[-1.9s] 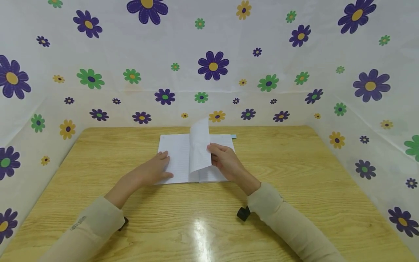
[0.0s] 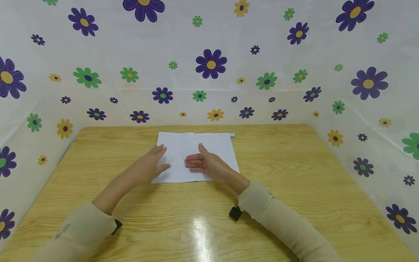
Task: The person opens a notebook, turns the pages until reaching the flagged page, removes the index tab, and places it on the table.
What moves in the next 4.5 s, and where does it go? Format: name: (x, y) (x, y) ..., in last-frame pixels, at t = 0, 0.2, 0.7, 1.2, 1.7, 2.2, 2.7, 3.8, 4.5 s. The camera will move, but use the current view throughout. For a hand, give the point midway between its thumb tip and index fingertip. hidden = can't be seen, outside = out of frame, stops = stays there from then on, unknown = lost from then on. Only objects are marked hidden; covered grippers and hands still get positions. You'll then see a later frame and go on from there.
left hand: (170, 155) (175, 161) (173, 167) unknown
right hand: (194, 152) (194, 152) (198, 151) (224, 152) (227, 161) (228, 161) (228, 162) (228, 154) (232, 149)

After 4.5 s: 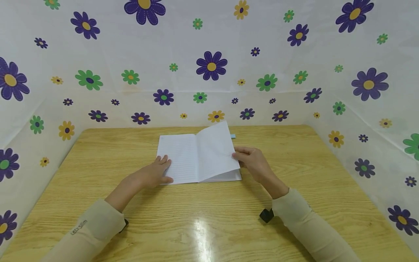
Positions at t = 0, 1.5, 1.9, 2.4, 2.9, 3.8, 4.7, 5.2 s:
left hand: (174, 169) (174, 169) (174, 168) (166, 160) (154, 149) (163, 154) (174, 167) (174, 167)
right hand: (233, 151) (216, 148) (216, 145) (215, 144) (201, 148) (191, 168) (216, 162) (227, 162)

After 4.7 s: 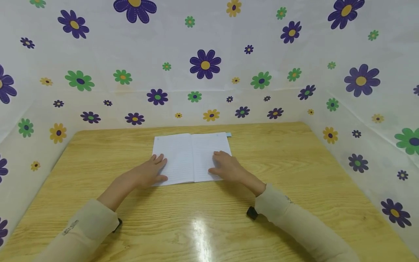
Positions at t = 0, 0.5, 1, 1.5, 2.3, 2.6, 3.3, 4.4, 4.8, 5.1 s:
right hand: (212, 161) (223, 161) (223, 161) (222, 162) (218, 159) (222, 154) (223, 147) (203, 144) (200, 145) (197, 147)

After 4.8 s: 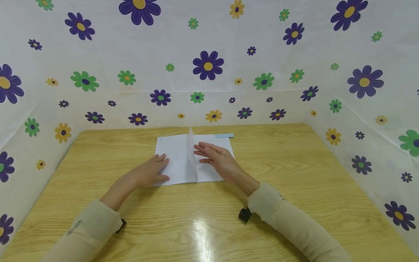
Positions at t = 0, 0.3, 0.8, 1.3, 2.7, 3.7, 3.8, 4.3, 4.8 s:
left hand: (171, 166) (166, 160) (152, 146) (169, 159) (171, 166) unknown
right hand: (202, 145) (199, 148) (194, 154) (192, 160) (223, 151) (237, 135) (236, 134) (231, 135) (229, 136)

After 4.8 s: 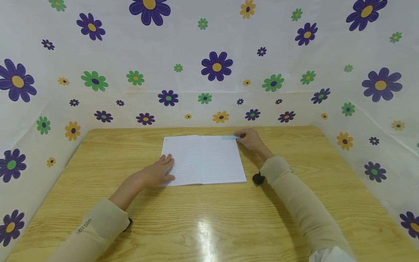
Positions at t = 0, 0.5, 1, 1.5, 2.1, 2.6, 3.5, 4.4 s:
light blue index tab: (230, 138) (230, 138) (230, 137) (231, 136) (231, 135) (235, 130) (253, 131) (270, 144)
right hand: (236, 137) (236, 137) (237, 136) (236, 135) (236, 134) (241, 132) (258, 133) (275, 144)

